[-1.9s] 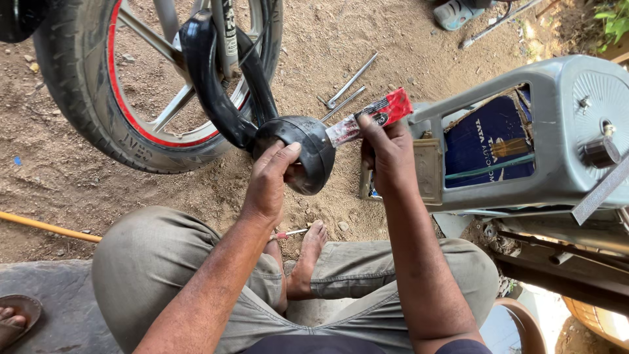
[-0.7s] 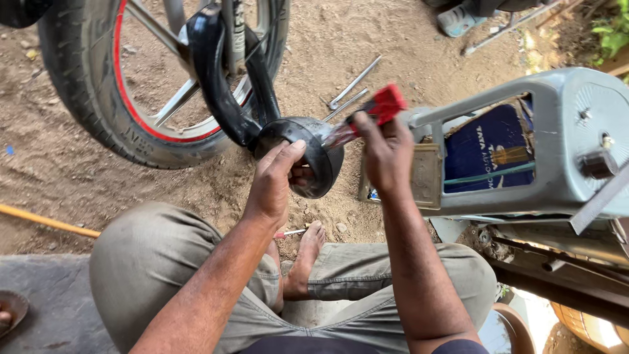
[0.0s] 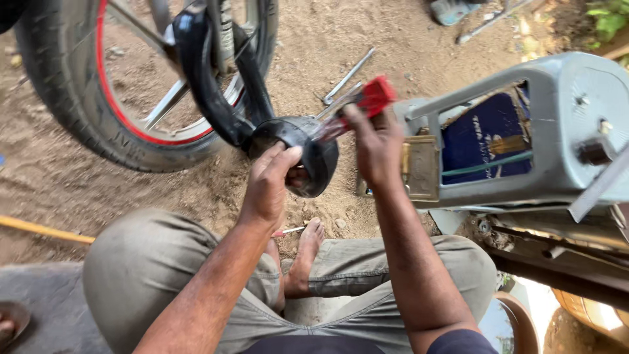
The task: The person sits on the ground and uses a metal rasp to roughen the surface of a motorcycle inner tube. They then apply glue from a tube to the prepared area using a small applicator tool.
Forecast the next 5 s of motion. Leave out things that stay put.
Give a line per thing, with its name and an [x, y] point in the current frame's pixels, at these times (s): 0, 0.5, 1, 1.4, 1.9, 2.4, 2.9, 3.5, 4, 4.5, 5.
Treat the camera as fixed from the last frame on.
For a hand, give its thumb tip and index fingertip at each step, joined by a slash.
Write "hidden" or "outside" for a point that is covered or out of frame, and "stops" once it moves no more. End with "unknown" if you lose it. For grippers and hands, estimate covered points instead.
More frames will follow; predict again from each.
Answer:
black rubber inner tube: [276, 132] [282, 121] [284, 114] [261, 104] [290, 94] [302, 105] [310, 125] [285, 126] stops
red and silver glue tube: [354, 109] [334, 176] [296, 179] [275, 173] [295, 163] [305, 170] [328, 189] [320, 191] stops
thin bent metal rod: hidden hidden hidden hidden hidden hidden [428, 130] [390, 177] [376, 180] stops
left hand: [294, 149]/[307, 140] [357, 193]/[294, 129] [319, 175]/[284, 124] [295, 166]/[271, 113] [313, 162]/[297, 107] [324, 170]/[306, 120] [343, 189]/[316, 139] [332, 191]/[304, 138] stops
right hand: [352, 110]/[353, 110] [343, 185]/[333, 163] [342, 172]/[331, 197] [374, 107]/[374, 103] [360, 162]/[364, 157] [375, 163]/[376, 166] [430, 135]/[425, 130] [397, 178]/[406, 161] [379, 182]/[389, 170] [376, 183]/[386, 171] [380, 176]/[388, 164]

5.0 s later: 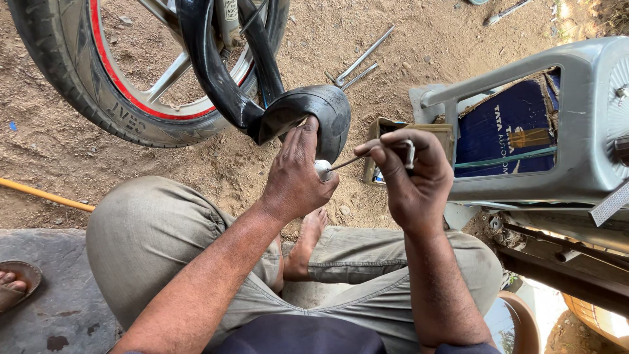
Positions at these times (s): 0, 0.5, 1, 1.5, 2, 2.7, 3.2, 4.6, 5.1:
black rubber inner tube: [285, 103] [286, 104] [286, 104] [286, 104] [286, 103] [298, 99] [302, 101] [300, 98] [296, 101]
red and silver glue tube: [322, 170] [323, 171] [322, 171] [322, 171] [321, 170] [306, 157] [304, 158] [305, 157] [316, 167]
thin bent metal rod: [371, 151] [368, 140] [359, 146] [434, 150] [379, 141] [385, 126] [380, 124] [392, 117] [421, 122]
left hand: [331, 172]/[309, 117] [336, 175]/[310, 116] [336, 176]/[311, 116] [334, 174]/[309, 116] [335, 173]/[310, 114] [328, 157]/[319, 113] [326, 160]/[328, 115] [326, 159]/[324, 113] [334, 166]/[316, 114]
right hand: [379, 151]/[387, 140] [383, 128]/[383, 124] [371, 134]/[367, 129] [458, 127]/[445, 123] [401, 128]/[406, 127] [403, 116]/[402, 117] [395, 116]/[393, 122] [404, 116]/[404, 113] [425, 118]/[416, 120]

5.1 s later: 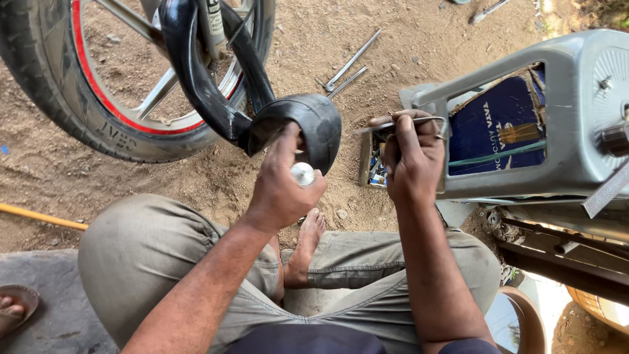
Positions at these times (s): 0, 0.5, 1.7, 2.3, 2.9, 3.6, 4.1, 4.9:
black rubber inner tube: [277, 111] [274, 115] [275, 115] [274, 116] [274, 116] [275, 114] [273, 110] [292, 104]
red and silver glue tube: [303, 175] [311, 182] [313, 182] [313, 183] [313, 181] [312, 181] [304, 176] [289, 164]
thin bent metal rod: [403, 122] [362, 164] [365, 157] [367, 162] [354, 175] [344, 151] [436, 131] [361, 130]
left hand: [321, 172]/[299, 122] [324, 185]/[298, 126] [326, 186]/[300, 127] [324, 182]/[300, 125] [326, 184]/[301, 126] [324, 182]/[301, 125] [318, 172]/[293, 121] [312, 164]/[306, 117]
right hand: [407, 119]/[398, 120] [356, 163]/[354, 154] [363, 153]/[360, 146] [362, 164]/[361, 153] [342, 173]/[345, 162] [350, 141]/[346, 148] [440, 111]/[430, 117] [368, 124]/[357, 128]

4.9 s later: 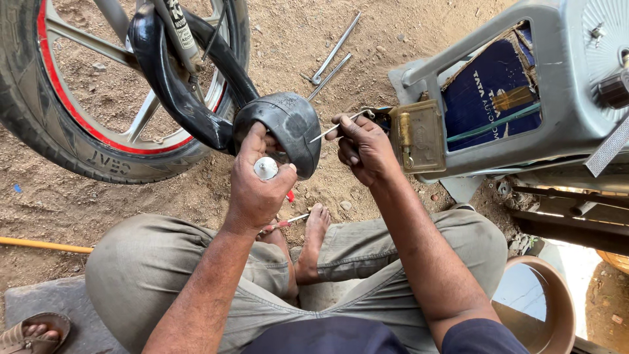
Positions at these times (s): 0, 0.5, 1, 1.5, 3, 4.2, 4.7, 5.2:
black rubber inner tube: [261, 110] [265, 110] [267, 111] [266, 110] [238, 125] [225, 132] stops
red and silver glue tube: [267, 170] [272, 172] [277, 173] [272, 172] [342, 103] [325, 113] [324, 112] [323, 107]
thin bent metal rod: [341, 124] [344, 123] [356, 113] hidden hidden hidden hidden hidden
left hand: [290, 167]/[278, 120] [294, 169]/[283, 121] [297, 170]/[284, 126] [295, 168]/[278, 120] [272, 160]/[266, 126] [277, 164]/[271, 131] stops
right hand: [347, 117]/[337, 122] [350, 113]/[347, 122] [349, 113]/[351, 115] [390, 125]/[392, 119] [379, 90]/[371, 103] [353, 93]/[353, 104] [350, 89]/[350, 101] [350, 87]/[352, 100]

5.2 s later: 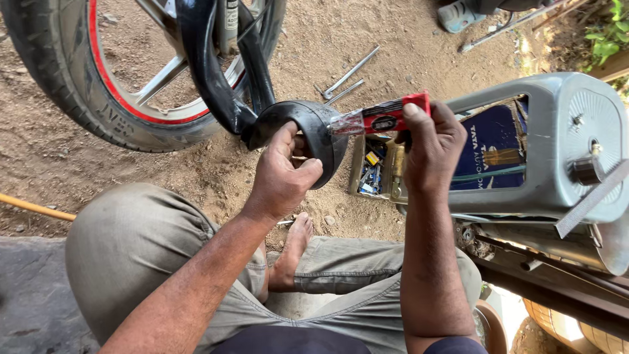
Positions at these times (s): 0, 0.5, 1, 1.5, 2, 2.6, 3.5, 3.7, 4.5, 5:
black rubber inner tube: [280, 114] [281, 113] [283, 114] [279, 115] [283, 111] [292, 110] [293, 110] [294, 111] [313, 106] [318, 105]
red and silver glue tube: [378, 117] [382, 123] [381, 117] [377, 118] [389, 116] [328, 177] [309, 169] [314, 170] [319, 168] [316, 163]
small black cap: hidden hidden hidden hidden hidden hidden [381, 185] [375, 182] [356, 175] [350, 171]
left hand: [318, 160]/[318, 126] [319, 159]/[320, 127] [320, 160]/[323, 127] [318, 160]/[321, 127] [317, 160]/[321, 126] [361, 197]/[311, 120] [326, 169]/[308, 122] [327, 171]/[312, 125] [335, 173]/[327, 119] [344, 169]/[326, 123]
right hand: [412, 107]/[407, 119] [415, 114]/[410, 118] [414, 104]/[406, 111] [412, 108]/[403, 109] [424, 106]/[418, 113] [357, 170]/[338, 179] [396, 170]/[374, 181] [393, 173]/[374, 177] [366, 178]/[360, 167] [349, 175]/[367, 163]

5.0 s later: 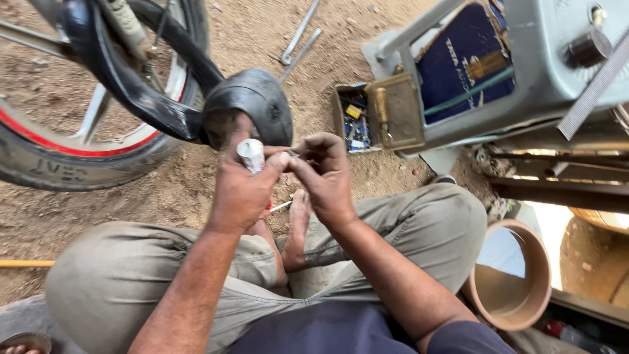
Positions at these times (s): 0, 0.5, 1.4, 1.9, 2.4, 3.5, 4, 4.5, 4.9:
black rubber inner tube: [228, 97] [217, 94] [213, 82] [214, 97] [215, 99] stops
red and silver glue tube: [253, 159] [242, 157] [241, 155] [245, 167] [247, 170] [248, 172] [251, 171] stops
thin bent metal rod: hidden hidden [368, 68] [339, 128] [332, 157] [340, 149] [335, 153] [334, 177] [332, 177]
small black cap: [293, 154] [280, 147] [279, 147] [286, 162] stops
left hand: [282, 156]/[249, 112] [275, 153]/[237, 107] [281, 162]/[232, 102] [289, 175]/[236, 110] [283, 171]/[247, 116] [281, 171]/[232, 110] [282, 172]/[236, 109] stops
right hand: [293, 159]/[309, 139] [352, 97]/[349, 94] [361, 70]/[361, 66] [331, 140]/[329, 127] [312, 163]/[314, 153] [321, 158]/[324, 146] [312, 163]/[312, 152] [306, 171]/[310, 165] [304, 172]/[308, 166]

